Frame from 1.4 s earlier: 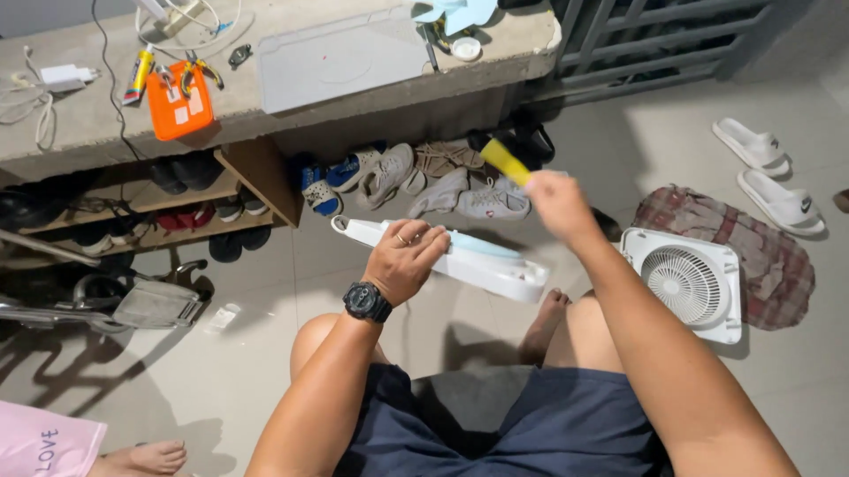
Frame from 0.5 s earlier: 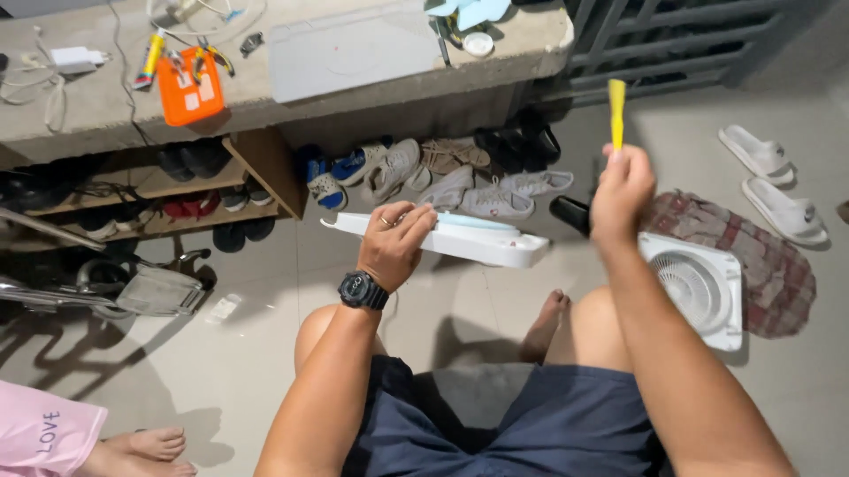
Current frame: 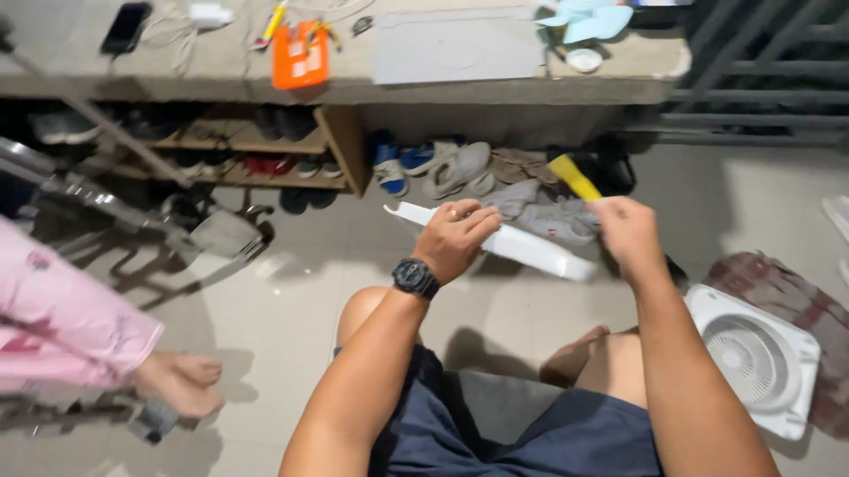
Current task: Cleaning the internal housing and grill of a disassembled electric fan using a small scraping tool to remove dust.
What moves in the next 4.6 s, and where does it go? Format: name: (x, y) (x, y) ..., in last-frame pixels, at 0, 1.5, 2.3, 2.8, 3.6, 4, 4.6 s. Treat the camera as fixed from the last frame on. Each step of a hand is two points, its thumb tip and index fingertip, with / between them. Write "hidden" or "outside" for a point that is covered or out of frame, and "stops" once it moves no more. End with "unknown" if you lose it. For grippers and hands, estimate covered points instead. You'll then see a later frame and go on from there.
white fan housing with blue grill: (494, 240) (399, 206) (430, 238) (447, 258) (455, 254) (453, 254) (440, 255)
small yellow brush: (576, 179) (484, 207) (485, 210) (487, 208) (487, 204) (485, 203) (467, 209)
left hand: (486, 225)/(502, 218) (352, 233)/(348, 207) (404, 240)/(410, 228) (423, 251)/(425, 246) (440, 256)/(432, 250) (438, 256)/(430, 251) (430, 253)/(422, 250)
right hand: (592, 204)/(592, 205) (501, 225)/(490, 226) (467, 210)/(457, 227) (466, 214)/(458, 231) (463, 216)/(469, 229) (460, 216)/(468, 230) (448, 222)/(452, 231)

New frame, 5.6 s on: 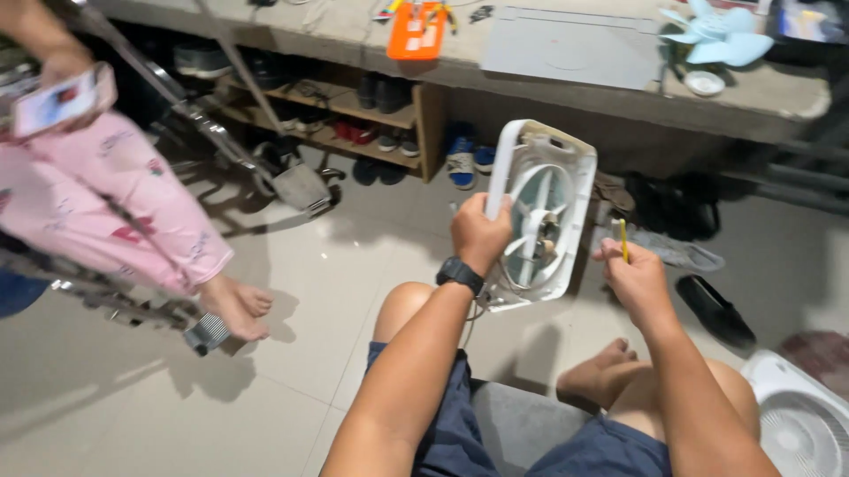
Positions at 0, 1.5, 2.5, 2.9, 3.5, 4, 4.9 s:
white fan housing with blue grill: (537, 219) (546, 223) (570, 194) (571, 193) (537, 181) (547, 183) (540, 184)
small yellow brush: (624, 241) (570, 222) (555, 220) (567, 214) (613, 223) (633, 237) (623, 254)
left hand: (506, 200)/(496, 203) (524, 219)/(518, 210) (525, 222)/(529, 205) (519, 217)/(526, 200) (496, 202)/(500, 182) stops
right hand: (605, 245)/(594, 256) (583, 239)/(571, 228) (563, 235)/(558, 222) (578, 231)/(571, 215) (623, 234)/(617, 228) (635, 246)/(629, 239) (612, 257)/(617, 250)

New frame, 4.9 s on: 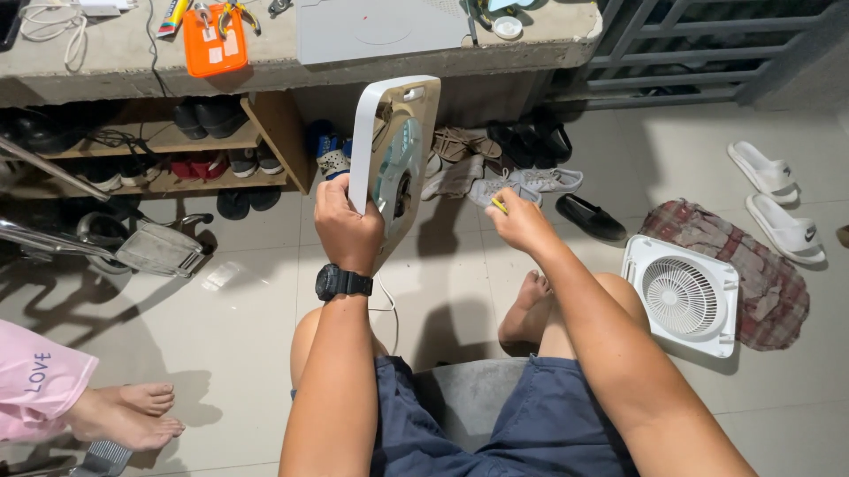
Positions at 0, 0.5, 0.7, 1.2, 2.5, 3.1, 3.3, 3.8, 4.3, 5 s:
white fan housing with blue grill: (395, 168) (393, 169) (393, 165) (390, 163) (425, 187) (429, 189) (420, 193) (403, 187) (407, 152) (420, 162)
small yellow brush: (497, 204) (478, 213) (477, 219) (477, 208) (539, 171) (522, 157) (515, 158) (508, 149) (390, 210) (417, 188)
left hand: (363, 198)/(356, 180) (360, 198)/(354, 181) (360, 196)/(354, 181) (357, 196)/(350, 179) (365, 194)/(362, 192) (357, 201)/(352, 194) (324, 182)/(351, 181) (327, 185)/(339, 210) (345, 175)/(352, 192) (371, 184)/(358, 191)
right hand: (489, 211)/(492, 203) (484, 228)/(478, 217) (467, 233)/(481, 225) (484, 223)/(477, 215) (523, 156)/(524, 145) (506, 145)/(504, 152) (496, 145)/(490, 149) (500, 168)/(500, 148) (393, 219)/(391, 210) (428, 201)/(422, 195)

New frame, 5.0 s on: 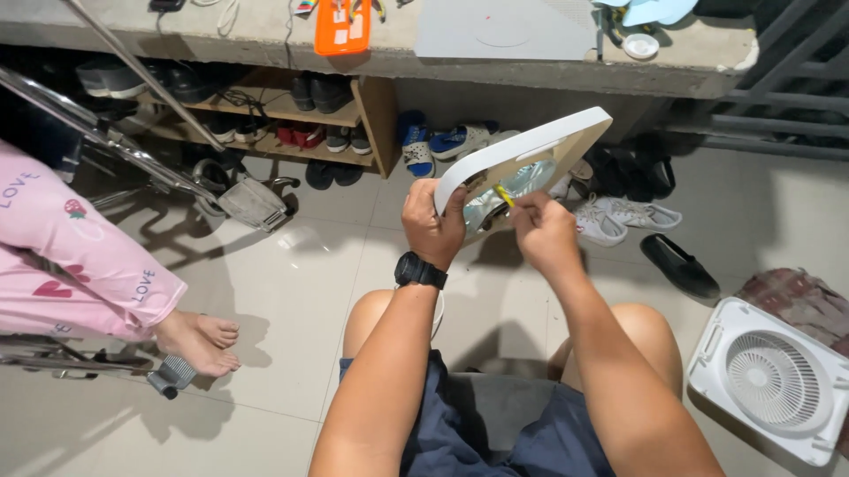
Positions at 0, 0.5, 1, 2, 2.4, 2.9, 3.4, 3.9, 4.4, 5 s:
white fan housing with blue grill: (520, 175) (526, 183) (515, 172) (502, 176) (505, 175) (504, 177) (481, 174) (467, 173) stops
small yellow brush: (505, 199) (504, 210) (499, 205) (491, 215) (489, 220) (471, 260) (468, 252) (489, 242) (485, 237) (497, 229)
left hand: (466, 188)/(450, 191) (465, 186)/(457, 193) (450, 177)/(446, 193) (449, 172)/(445, 191) (445, 172)/(444, 192) (417, 176)/(425, 200) (398, 169)/(416, 184) (395, 166)/(410, 187) (393, 166)/(408, 188) (387, 165)/(404, 183)
right hand: (513, 214)/(509, 206) (508, 221)/(509, 223) (509, 220)/(508, 217) (507, 232)/(501, 226) (509, 236)/(504, 232) (479, 262)/(472, 266) (484, 262)/(473, 263) (507, 249)/(506, 254) (499, 242)/(504, 253) (510, 234)/(508, 236)

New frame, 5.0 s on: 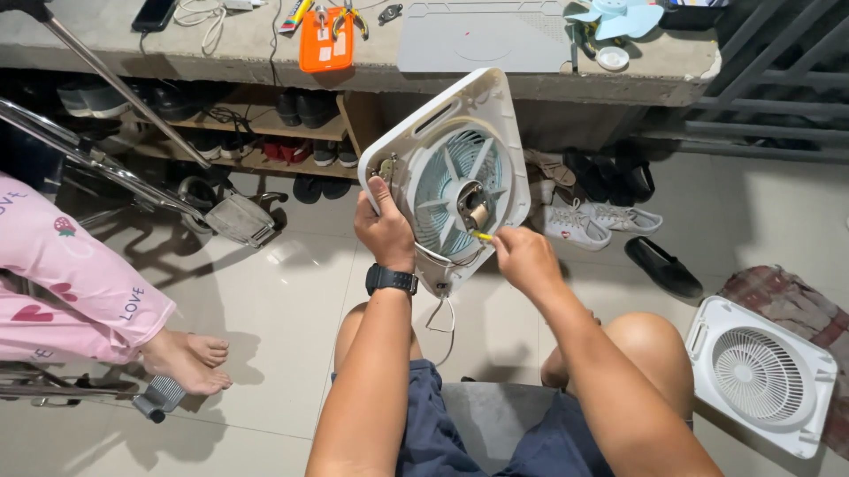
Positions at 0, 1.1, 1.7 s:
white fan housing with blue grill: (451, 182) (466, 165) (469, 176)
small yellow brush: (483, 237) (492, 232) (526, 225)
right hand: (496, 242)/(494, 244) (503, 244)/(505, 239) (544, 233)/(542, 237)

